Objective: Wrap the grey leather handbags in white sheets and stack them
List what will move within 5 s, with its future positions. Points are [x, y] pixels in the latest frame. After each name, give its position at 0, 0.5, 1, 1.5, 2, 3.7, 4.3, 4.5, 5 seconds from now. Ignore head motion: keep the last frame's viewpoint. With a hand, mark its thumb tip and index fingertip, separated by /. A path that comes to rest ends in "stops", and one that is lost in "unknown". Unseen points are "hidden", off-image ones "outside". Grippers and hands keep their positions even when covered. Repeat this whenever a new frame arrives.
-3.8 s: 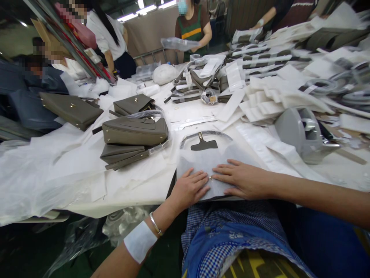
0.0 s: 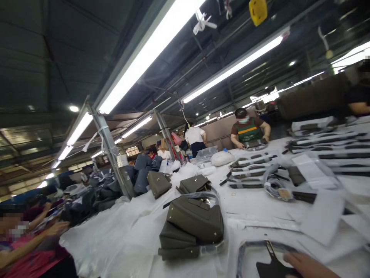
white rectangular foam strip: [323, 217] [323, 217] [323, 217] [323, 217] [323, 217] [312, 213] outside outside outside

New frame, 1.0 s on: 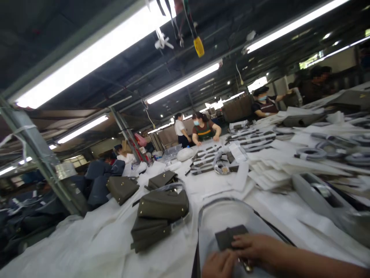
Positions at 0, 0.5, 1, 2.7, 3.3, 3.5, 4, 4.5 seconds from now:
grey leather handbag: [237, 249] [237, 249] [236, 250] hidden [233, 250] [232, 253] [238, 254] [237, 257]
white rectangular foam strip: [241, 176] [241, 176] [241, 176] [235, 173] [237, 244] [231, 248] [239, 253] [238, 255]
left hand: outside/[244, 257] outside/[247, 277] outside/[244, 274] unknown
right hand: [244, 258]/[230, 255] [248, 260]/[231, 244] [243, 263]/[233, 256] [228, 176]/[222, 175] [244, 256]/[227, 239] [240, 260]/[224, 244] [245, 272]/[229, 260] [246, 277]/[234, 266]

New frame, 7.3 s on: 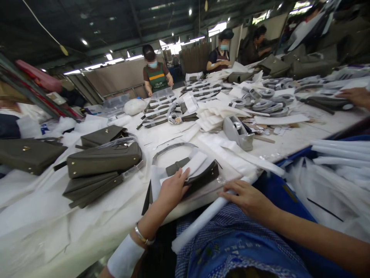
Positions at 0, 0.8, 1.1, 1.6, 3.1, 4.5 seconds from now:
white rectangular foam strip: [185, 169] [185, 172] [185, 172] [186, 172] [175, 173] [176, 172]
white foam tube: [203, 219] [201, 177] hidden hidden [196, 173] [201, 170]
left hand: [187, 186]/[188, 170] [184, 187]/[190, 172] [186, 186]/[191, 173] [199, 179]/[201, 166] [189, 181]/[188, 167] [189, 182]/[191, 168]
right hand: [232, 195]/[218, 193] [219, 177]/[209, 176] [215, 171]/[198, 171] [212, 172]/[201, 171] [224, 158]/[219, 156] unknown

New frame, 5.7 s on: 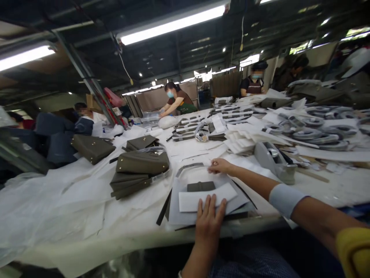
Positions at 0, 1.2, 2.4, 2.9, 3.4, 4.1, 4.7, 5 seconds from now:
grey leather handbag: [205, 199] [203, 195] [202, 199] [202, 191] [203, 193] stops
thin translucent white sheet: [203, 198] [200, 195] [199, 199] [200, 190] [201, 191] [200, 193] stops
white rectangular foam strip: [207, 199] [205, 194] [204, 197] [202, 194] [202, 195] [205, 192] stops
piece of clear tape: hidden hidden hidden hidden hidden [241, 206] [240, 216] [239, 219]
right hand: [206, 169]/[208, 169] [233, 200]/[227, 197] [232, 207]/[221, 192] [234, 208]/[219, 192] [230, 207]/[219, 191] [254, 223]/[243, 214] [251, 226]/[240, 216] [249, 226]/[238, 224]

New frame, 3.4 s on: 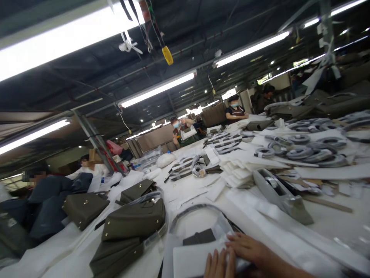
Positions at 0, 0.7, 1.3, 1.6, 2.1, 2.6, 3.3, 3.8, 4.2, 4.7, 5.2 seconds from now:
grey leather handbag: [203, 255] [204, 256] [204, 258] [204, 257] [205, 257] [202, 258] [200, 265] stops
thin translucent white sheet: [201, 252] [200, 257] [200, 259] [201, 258] [201, 258] [198, 259] [196, 264] [197, 262] stops
piece of clear tape: hidden [256, 270] outside outside outside [228, 251] [230, 249] [232, 251] stops
left hand: [228, 262]/[232, 250] [232, 276]/[236, 255] [233, 276]/[235, 255] [233, 276]/[235, 255] [232, 276]/[234, 254] [231, 275]/[232, 264] [228, 276]/[230, 256] stops
right hand: [243, 275]/[223, 248] outside outside outside outside [223, 242]/[222, 244] [224, 235]/[223, 233] [275, 184]/[282, 189] unknown

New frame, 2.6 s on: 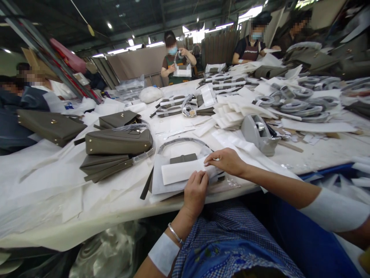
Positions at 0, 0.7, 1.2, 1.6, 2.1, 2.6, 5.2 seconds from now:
right hand: [207, 162]/[205, 164] [206, 159]/[206, 158] [266, 128]/[269, 133] unknown

